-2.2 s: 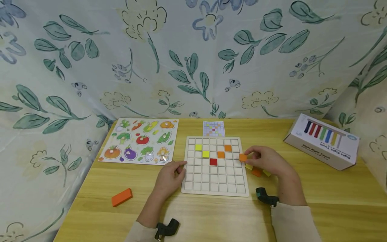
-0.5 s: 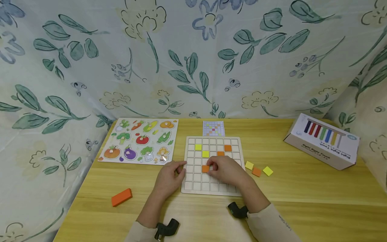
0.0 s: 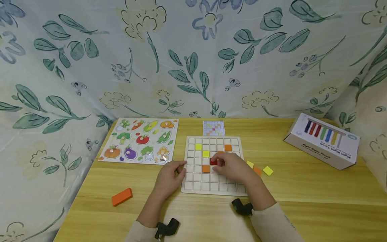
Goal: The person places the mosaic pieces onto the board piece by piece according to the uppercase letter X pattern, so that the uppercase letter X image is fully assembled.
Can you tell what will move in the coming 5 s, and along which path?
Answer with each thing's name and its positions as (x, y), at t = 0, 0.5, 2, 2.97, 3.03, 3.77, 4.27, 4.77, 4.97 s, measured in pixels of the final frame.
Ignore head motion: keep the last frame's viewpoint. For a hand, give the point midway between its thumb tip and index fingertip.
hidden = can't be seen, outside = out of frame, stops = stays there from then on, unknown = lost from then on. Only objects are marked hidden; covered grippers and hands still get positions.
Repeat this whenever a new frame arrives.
yellow square mosaic tile: (250, 164) hidden (250, 158) (231, 163) (229, 163) (222, 170) stops
right hand: (216, 167) (241, 156) (256, 161) (237, 165) (236, 166) (229, 172) (230, 169) (245, 166) (254, 169)

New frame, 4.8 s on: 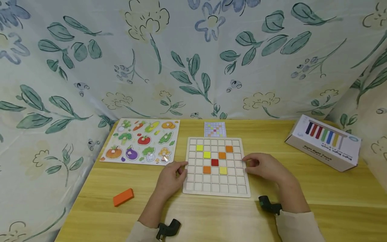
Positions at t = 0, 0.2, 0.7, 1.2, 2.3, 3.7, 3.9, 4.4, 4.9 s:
orange square mosaic tile: hidden hidden (256, 171) (256, 171) (231, 172) (201, 180) stops
right hand: (247, 167) (255, 170) (260, 173) (262, 173) (238, 175) (206, 183) stops

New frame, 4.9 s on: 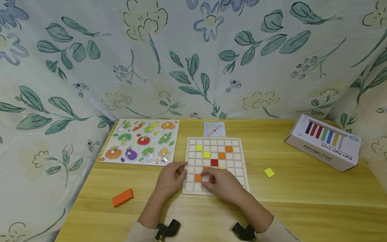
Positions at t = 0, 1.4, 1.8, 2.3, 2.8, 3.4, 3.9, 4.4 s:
yellow square mosaic tile: (269, 173) (269, 173) (269, 173) (267, 171) (265, 170) (244, 174) (234, 179) (232, 179)
right hand: (205, 181) (267, 167) (274, 172) (272, 172) (270, 171) (248, 176) (239, 182) (237, 181)

